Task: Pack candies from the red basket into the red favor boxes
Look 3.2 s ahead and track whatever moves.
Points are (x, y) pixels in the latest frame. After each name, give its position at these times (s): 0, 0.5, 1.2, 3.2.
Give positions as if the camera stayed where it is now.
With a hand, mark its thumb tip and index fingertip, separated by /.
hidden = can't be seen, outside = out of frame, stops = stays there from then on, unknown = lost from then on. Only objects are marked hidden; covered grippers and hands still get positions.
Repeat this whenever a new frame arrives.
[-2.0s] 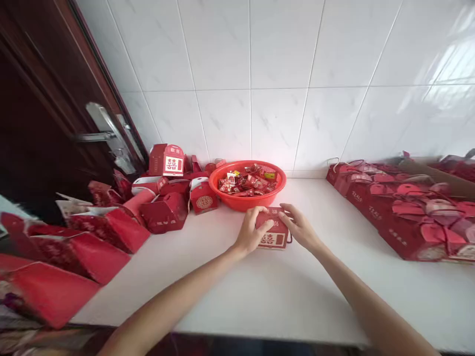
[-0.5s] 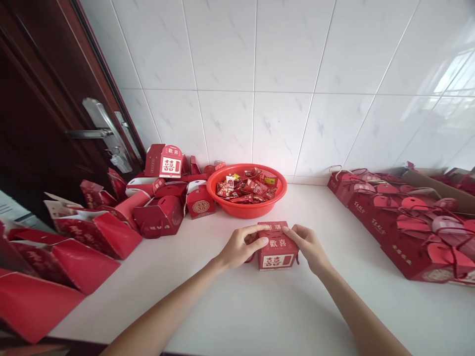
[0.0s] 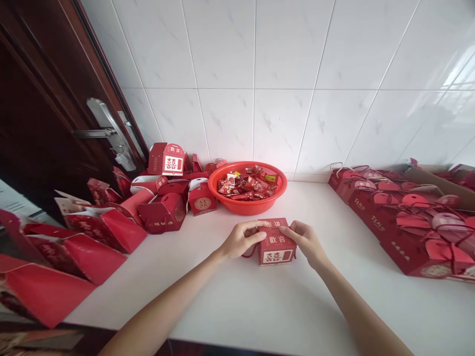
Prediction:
red favor box with white double-happiness label: (275, 242) (275, 243) (273, 242) (285, 221)
left hand: (268, 234)/(271, 227) (265, 233)/(268, 228) (263, 234)/(267, 229) (282, 209)/(287, 188)
right hand: (280, 225)/(294, 237) (278, 225)/(295, 237) (277, 226)/(296, 238) (286, 197)/(288, 197)

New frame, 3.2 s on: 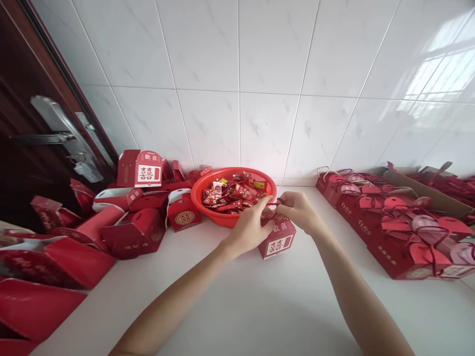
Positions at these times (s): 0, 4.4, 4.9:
red favor box with gold emblem and rope handles: (183, 210) (183, 210) (180, 235)
left hand: (273, 222)/(277, 198) (162, 204)/(169, 192) (153, 210)/(168, 209)

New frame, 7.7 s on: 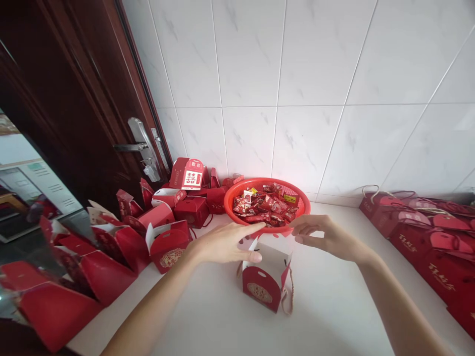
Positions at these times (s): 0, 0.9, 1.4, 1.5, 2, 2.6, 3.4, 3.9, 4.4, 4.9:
bunch of red candy packets: hidden hidden hidden hidden (279, 192) (293, 190) (296, 190) (300, 188) (300, 189) (294, 192)
left hand: (261, 259)/(265, 224) (278, 219)/(285, 210) unknown
right hand: (294, 237)/(287, 231) (293, 188)/(295, 186) (292, 187)/(293, 188) (290, 187)/(291, 188) (284, 184)/(282, 191) (294, 182)/(293, 187) (296, 184)/(297, 185) (297, 184)/(299, 185) (297, 184)/(299, 185) (291, 187)/(291, 188)

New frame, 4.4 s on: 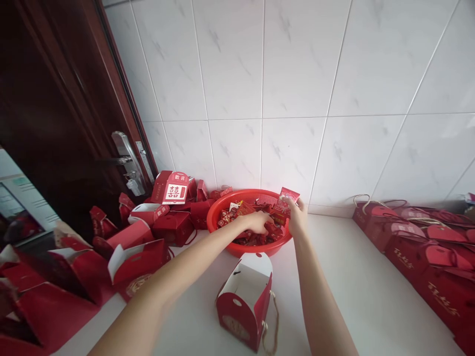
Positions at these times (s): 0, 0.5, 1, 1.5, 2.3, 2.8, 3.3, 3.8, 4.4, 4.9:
left hand: (265, 235)/(272, 232) (258, 199)/(263, 202) (263, 215)/(270, 192) (260, 227)/(271, 229) (261, 236)/(262, 233) (274, 221)/(264, 221) (270, 218)/(262, 224) (262, 239)/(268, 239) (271, 243)/(270, 242) unknown
right hand: (283, 197)/(286, 197) (277, 200)/(278, 201) (272, 199)/(274, 198) (280, 199)/(284, 199) (280, 198)/(285, 199) (280, 198)/(284, 198) stops

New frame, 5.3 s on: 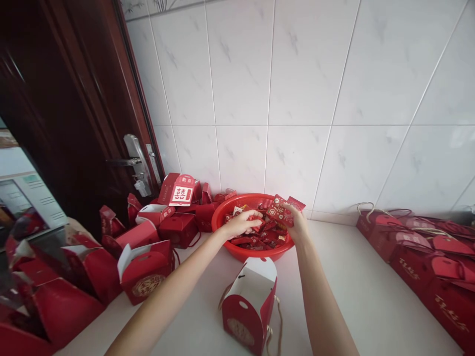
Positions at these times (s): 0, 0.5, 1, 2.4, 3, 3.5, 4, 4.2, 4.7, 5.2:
bunch of red candy packets: (282, 211) (276, 213) (271, 215) (291, 227) (273, 237) (233, 283) (242, 271) (244, 267) (232, 291) (224, 298)
small red and white wrapped candy: (252, 219) (248, 223) (254, 228) (260, 261) hidden hidden hidden hidden hidden hidden
left hand: (265, 222)/(263, 218) (258, 211)/(259, 212) (260, 231)/(262, 223) (258, 271)/(281, 259) (248, 288)/(240, 286) unknown
right hand: (281, 203)/(284, 203) (276, 205)/(278, 204) (271, 208)/(274, 208) (289, 214)/(291, 213) (272, 228)/(272, 222) (246, 279)/(244, 277) (245, 265)/(249, 262) (248, 254)/(250, 255) (246, 287)/(249, 287) (247, 312)/(245, 320)

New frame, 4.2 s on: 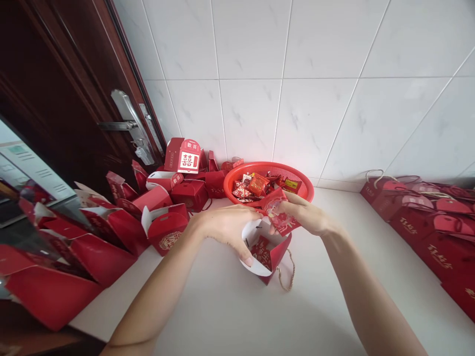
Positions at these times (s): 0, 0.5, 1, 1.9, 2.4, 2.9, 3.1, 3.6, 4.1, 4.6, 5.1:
red favor box with gold emblem and rope handles: (266, 250) (264, 248) (261, 250) (264, 253) (264, 253) (264, 254) (264, 254) (264, 254) (266, 253) (283, 261) (281, 261)
bunch of red candy packets: (278, 216) (264, 238) (257, 243) (253, 242) (254, 245) (254, 247) (252, 248) (253, 248) (272, 258) (272, 258) hidden
left hand: (253, 267)/(268, 234) (250, 264)/(265, 217) (251, 266)/(262, 223) (251, 268)/(264, 223) (250, 268)/(262, 227) (248, 270)/(261, 229) (250, 268)/(261, 229) (249, 268)/(262, 226) (257, 271)/(264, 230) (274, 287)/(287, 233) (293, 251)/(290, 238)
right hand: (269, 211)/(270, 211) (265, 239)/(268, 239) (267, 258)/(266, 263) (256, 255)/(255, 259) unknown

